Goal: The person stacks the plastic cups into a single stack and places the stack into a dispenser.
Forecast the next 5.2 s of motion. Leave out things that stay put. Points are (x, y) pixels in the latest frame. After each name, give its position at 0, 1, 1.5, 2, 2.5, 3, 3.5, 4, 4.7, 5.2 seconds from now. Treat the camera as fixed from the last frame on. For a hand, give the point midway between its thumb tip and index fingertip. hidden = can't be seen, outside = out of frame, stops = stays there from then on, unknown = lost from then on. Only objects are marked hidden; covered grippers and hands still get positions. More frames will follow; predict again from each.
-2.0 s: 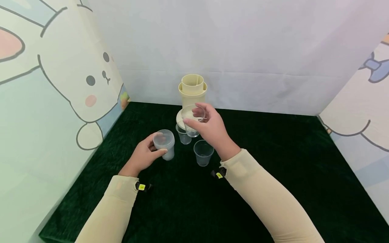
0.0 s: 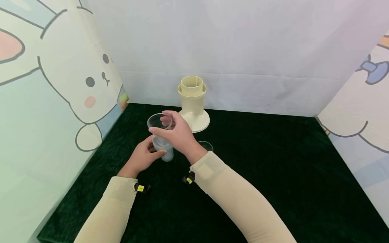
clear plastic cup: (161, 129) (163, 137) (163, 140) (164, 142) (164, 142) (164, 142) (164, 141) hidden hidden hidden
right hand: (155, 119) (157, 128) (158, 132) (159, 134) (160, 135) (160, 134) (163, 135) (170, 138) (197, 136) (208, 134)

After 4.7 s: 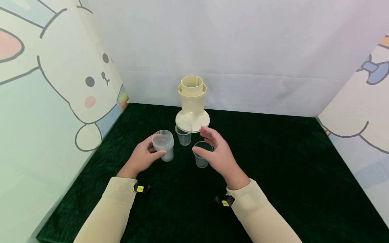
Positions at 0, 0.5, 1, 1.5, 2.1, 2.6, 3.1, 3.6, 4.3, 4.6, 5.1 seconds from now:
clear plastic cup: (202, 154) (202, 154) (202, 154) (202, 154) (204, 154) (203, 154) (203, 153) (202, 149) (195, 139) (189, 136) (179, 128)
right hand: (197, 136) (208, 134) (207, 139) (202, 144) (200, 147) (199, 148) (199, 146) (200, 141) (192, 128) (185, 125) (174, 116)

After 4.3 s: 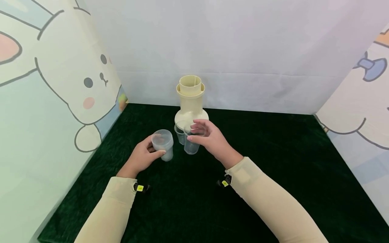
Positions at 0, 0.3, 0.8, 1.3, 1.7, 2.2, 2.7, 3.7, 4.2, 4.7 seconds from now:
clear plastic cup: (193, 138) (188, 135) (178, 127) (166, 123) (163, 126) (162, 128) (161, 130) (161, 134) (162, 135) (162, 138)
right hand: (191, 127) (184, 124) (172, 116) (161, 113) (156, 115) (154, 118) (154, 121) (155, 125) (155, 126) (156, 130)

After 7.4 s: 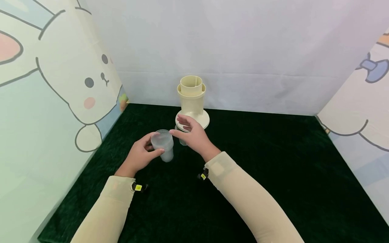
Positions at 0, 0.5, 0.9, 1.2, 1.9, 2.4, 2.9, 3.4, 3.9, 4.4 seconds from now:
clear plastic cup: (184, 134) (184, 134) (184, 134) (184, 134) (184, 134) (183, 134) (184, 133) (182, 130) (181, 125) (178, 122)
right hand: (173, 122) (182, 115) (185, 116) (185, 120) (183, 125) (183, 126) (184, 126) (180, 122) (180, 117) (178, 113)

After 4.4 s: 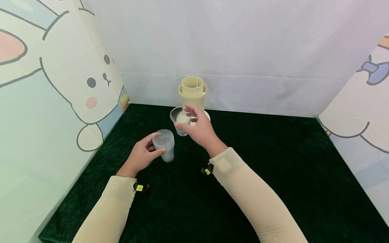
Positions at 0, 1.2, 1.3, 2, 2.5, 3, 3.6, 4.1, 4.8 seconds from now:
clear plastic cup: (181, 122) (168, 122) (167, 123) (162, 128) (161, 128) (161, 131) (163, 136) (163, 138) (164, 141)
right hand: (179, 113) (166, 113) (166, 115) (159, 120) (157, 119) (157, 123) (159, 128) (160, 131) (161, 135)

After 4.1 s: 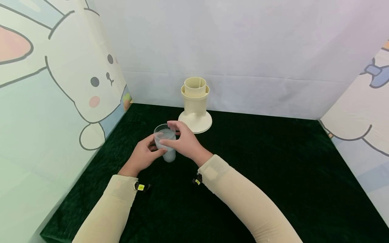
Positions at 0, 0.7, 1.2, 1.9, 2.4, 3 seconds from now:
stack of clear plastic cups: (167, 148) (167, 147) (167, 145) (167, 144) (168, 143) (179, 131)
clear plastic cup: (166, 138) (166, 141) (167, 141) (166, 139) (167, 138) (179, 125)
left hand: (165, 142) (165, 141) (165, 141) (161, 139) (162, 138) (173, 124)
right hand: (163, 130) (164, 135) (164, 135) (166, 136) (167, 134) (179, 120)

